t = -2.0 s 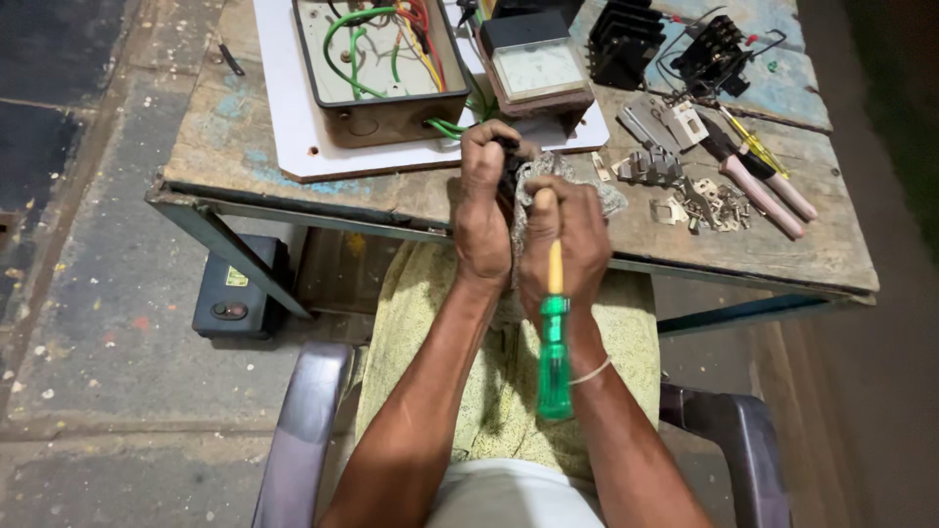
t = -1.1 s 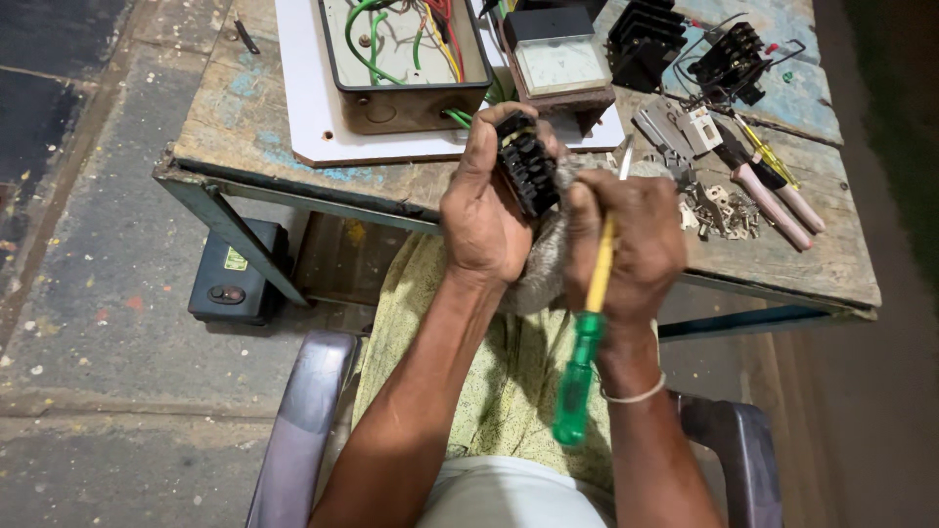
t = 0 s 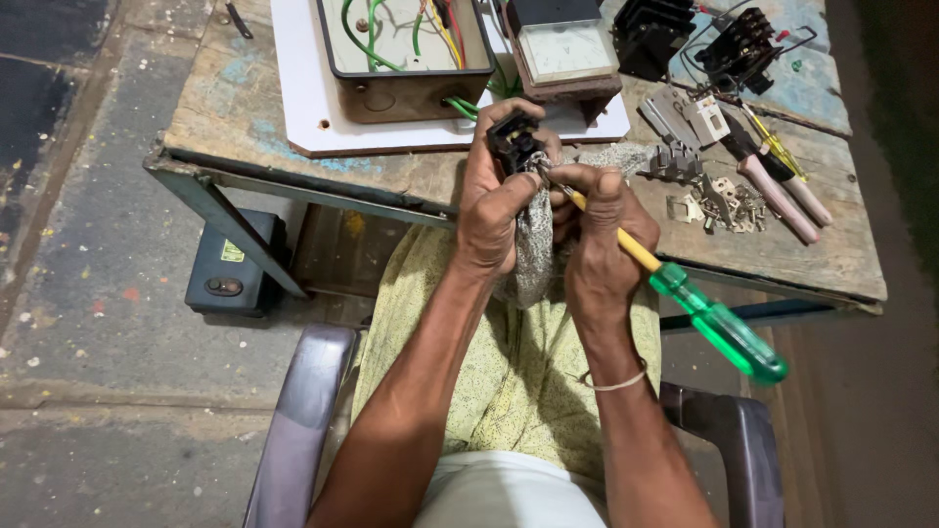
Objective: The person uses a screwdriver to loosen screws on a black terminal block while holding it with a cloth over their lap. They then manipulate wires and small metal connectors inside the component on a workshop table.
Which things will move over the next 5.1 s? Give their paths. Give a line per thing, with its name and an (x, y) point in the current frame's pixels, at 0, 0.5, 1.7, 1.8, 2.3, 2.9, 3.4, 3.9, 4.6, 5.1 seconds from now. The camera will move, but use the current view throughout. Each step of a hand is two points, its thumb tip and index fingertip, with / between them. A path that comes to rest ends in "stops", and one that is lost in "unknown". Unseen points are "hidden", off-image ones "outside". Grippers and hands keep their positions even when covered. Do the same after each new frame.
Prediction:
black terminal block: (515, 144) (518, 154) (514, 151) (518, 154) (503, 156) (513, 159) (522, 163) (521, 164) (502, 163) (499, 164)
green-handled screwdriver: (668, 277) (679, 266) (567, 315) (570, 314) (676, 274) (665, 289) (570, 327) (652, 284) (673, 274) (586, 317)
grey cloth rag: (536, 223) (526, 230) (606, 190) (608, 189) (522, 221) (526, 217) (595, 195) (534, 215) (530, 221) (561, 189)
left hand: (535, 177)/(533, 112) (481, 126)/(533, 126) (490, 135)/(518, 121) (495, 136)/(523, 123) (469, 122)/(510, 121) (488, 130)/(526, 132) (494, 130)/(532, 129) (493, 126)/(536, 139) (456, 124)/(508, 132) (442, 128)/(501, 128)
right hand: (612, 176)/(559, 173) (604, 165)/(559, 195) (544, 181)/(535, 187) (548, 182)/(535, 192) (618, 181)/(570, 204) (577, 187)/(538, 222) (551, 198)/(533, 222) (566, 183)/(541, 224) (607, 184)/(566, 218) (545, 207)/(564, 205)

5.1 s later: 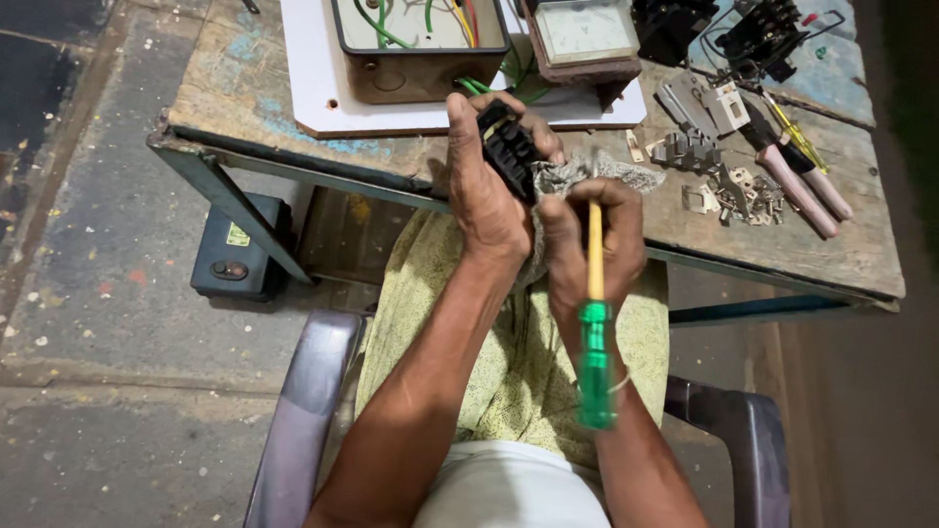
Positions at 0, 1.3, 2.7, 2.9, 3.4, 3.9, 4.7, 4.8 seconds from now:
black terminal block: (509, 150) (514, 125) (540, 146) stops
green-handled screwdriver: (596, 308) (737, 274) (684, 263) (608, 311) (567, 311) (692, 261) (687, 264) (678, 287)
grey cloth rag: (572, 176) (559, 205) (545, 209) (600, 172) (610, 173) (550, 207) (550, 202) (557, 197)
left hand: (452, 110)/(513, 112) (533, 170)/(526, 78) (512, 106)/(547, 110) (516, 122)/(539, 112) (517, 138)/(534, 113) (522, 127)/(549, 117) (502, 116)/(547, 124) (501, 117)/(550, 128)
right hand: (556, 194)/(575, 193) (681, 176)/(595, 175) (610, 171)/(568, 193) (568, 185)/(558, 182) (549, 195)/(554, 193) (627, 158)/(577, 191) (593, 181)/(573, 229) (589, 191)/(565, 237)

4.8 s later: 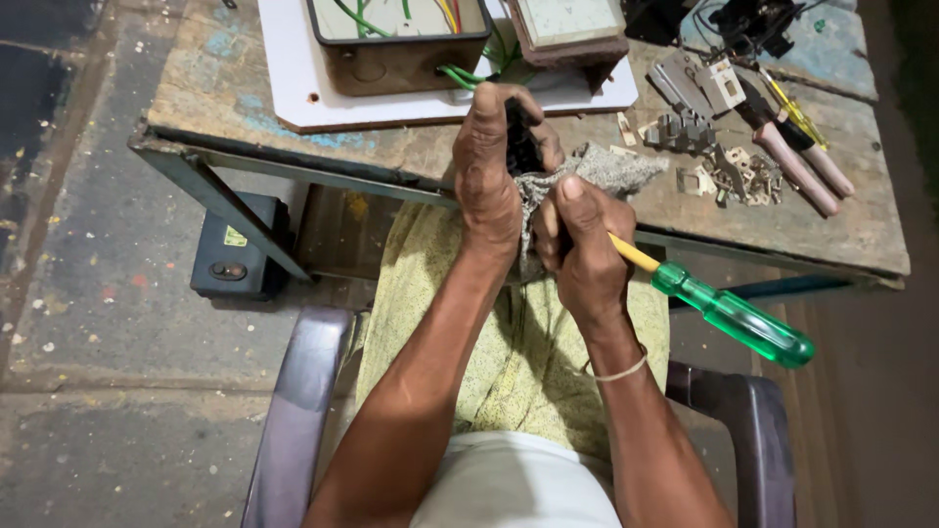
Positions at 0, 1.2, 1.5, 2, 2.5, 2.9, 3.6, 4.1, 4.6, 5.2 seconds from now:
black terminal block: (521, 142) (508, 139) (496, 123) (497, 124) (509, 131) (522, 140) (523, 139) (512, 143) (488, 135) (488, 133)
green-handled screwdriver: (668, 277) (574, 297) (551, 277) (740, 269) (661, 240) (691, 219) (665, 254) (678, 187) (557, 291) (602, 273)
grey cloth rag: (540, 189) (549, 171) (523, 200) (545, 197) (526, 215) (531, 214) (533, 200) (533, 216) (565, 161) (537, 209)
left hand: (476, 109)/(530, 118) (459, 104)/(505, 108) (510, 155)/(512, 89) (515, 162)/(509, 83) (525, 164)/(528, 98) (477, 107)/(533, 112) (497, 105)/(527, 114) (474, 87)/(524, 109) (428, 104)/(490, 106) (434, 100)/(479, 98)
right hand: (572, 182)/(552, 229) (540, 187)/(558, 173) (534, 162)/(540, 152) (676, 162)/(575, 179) (591, 138)/(546, 165) (606, 142)/(551, 179) (591, 151)/(550, 182) (610, 130)/(574, 179) (518, 195)/(530, 183) (567, 162)/(571, 155)

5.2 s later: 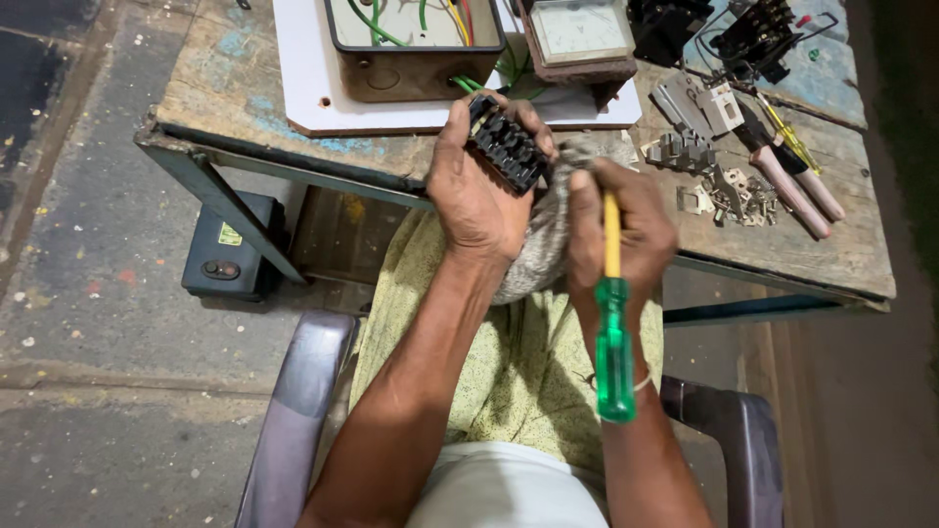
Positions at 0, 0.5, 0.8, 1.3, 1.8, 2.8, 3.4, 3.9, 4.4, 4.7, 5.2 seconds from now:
black terminal block: (506, 144) (504, 131) (504, 130) (522, 146) (529, 160) (530, 160) (534, 146) (522, 152) stops
green-handled screwdriver: (612, 286) (578, 260) (739, 268) (647, 264) (704, 194) (694, 217) (565, 308) (604, 286) (586, 273) (581, 289) (600, 274)
grey cloth rag: (550, 220) (534, 236) (551, 211) (541, 226) (544, 235) (543, 222) (620, 180) (558, 215) (542, 248) (543, 243) (554, 222)
left hand: (455, 108)/(499, 108) (536, 164)/(508, 88) (541, 161)/(508, 82) (514, 137)/(523, 96) (496, 120)/(535, 112) (503, 119)/(542, 120) (493, 119)/(528, 112) (465, 124)/(511, 113) (485, 117)/(516, 108) (488, 110)/(519, 114) (475, 112)/(512, 106)
right hand: (583, 175)/(586, 169) (552, 167)/(571, 176) (688, 165)/(608, 183) (588, 165)/(556, 191) (609, 137)/(583, 184) (619, 152)/(593, 199) (546, 184)/(550, 200) (577, 185)/(592, 170) (561, 165)/(565, 161) (547, 177)/(553, 173) (580, 151)/(582, 153)

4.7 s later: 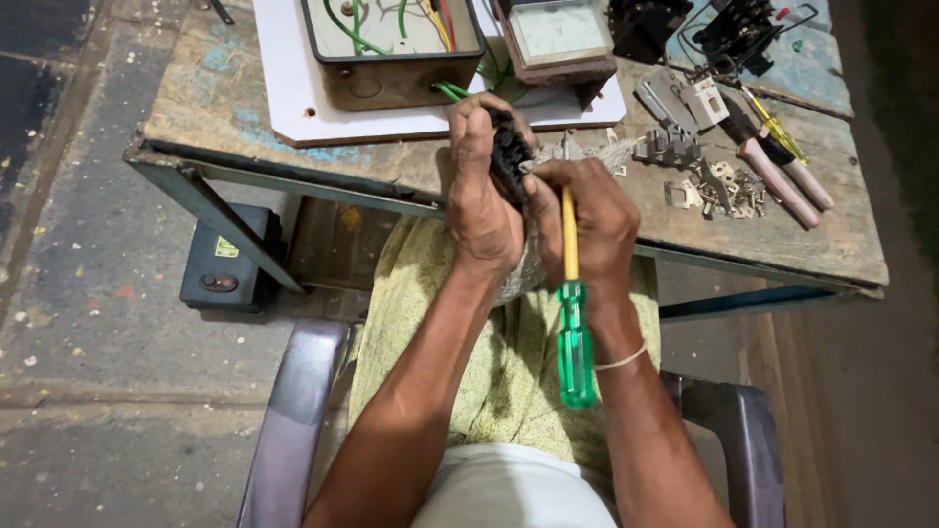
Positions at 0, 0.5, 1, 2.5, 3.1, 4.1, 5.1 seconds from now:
green-handled screwdriver: (571, 286) (588, 270) (599, 273) (528, 245) (552, 273) (749, 193) (533, 225)
grey cloth rag: (531, 242) (541, 221) (540, 223) (510, 207) (537, 219) (589, 144) (551, 74)
left hand: (468, 114)/(501, 117) (457, 117)/(494, 110) (437, 118)/(484, 111) (460, 119)/(514, 118) (442, 114)/(499, 113) (461, 115)/(509, 104) (488, 136)/(513, 107)
right hand: (532, 177)/(538, 173) (563, 150)/(566, 152) (561, 165)/(567, 164) (513, 132)/(522, 116) (576, 184)/(575, 178) (727, 72)/(707, 82) (514, 112)/(521, 92)

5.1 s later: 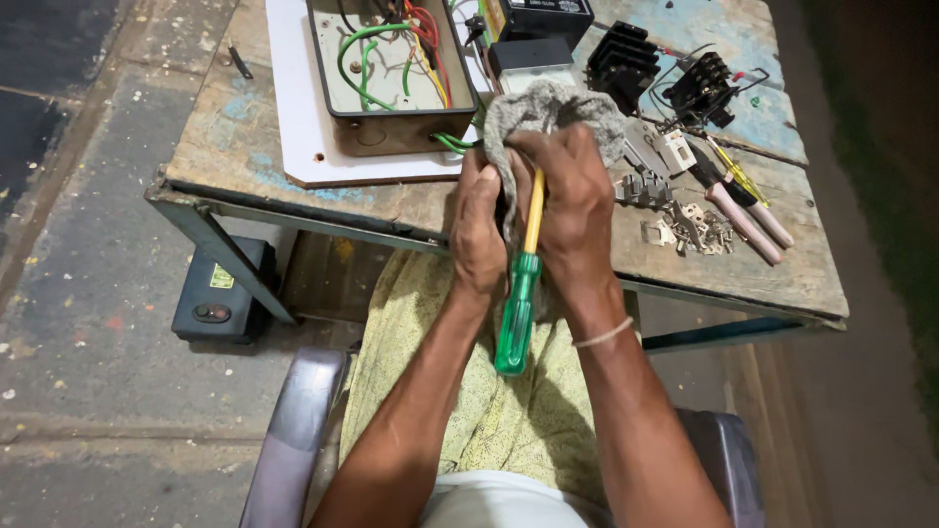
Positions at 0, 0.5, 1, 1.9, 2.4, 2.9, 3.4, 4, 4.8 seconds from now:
black terminal block: hidden hidden (522, 207) (515, 207) (528, 211) (508, 200) (519, 213) (571, 193) (575, 202)
green-handled screwdriver: (528, 257) (540, 263) (689, 192) (588, 209) (608, 174) stops
grey cloth rag: (546, 125) (571, 144) (645, 149) (597, 202) (649, 162) stops
left hand: (487, 175)/(510, 150) (537, 182)/(529, 176) (508, 172)/(524, 167) (483, 159)/(523, 166) (512, 170)/(520, 179) (492, 188)/(510, 168) (504, 185)/(521, 179) (538, 186)/(544, 154) (545, 202)/(547, 170)
right hand: (510, 154)/(518, 137) (555, 184)/(557, 166) (736, 76)/(730, 89) (629, 151)/(630, 134) (548, 202)/(550, 177) (524, 216)/(537, 197) (529, 207)/(538, 193) (556, 189)/(566, 168) (566, 208)/(565, 174)

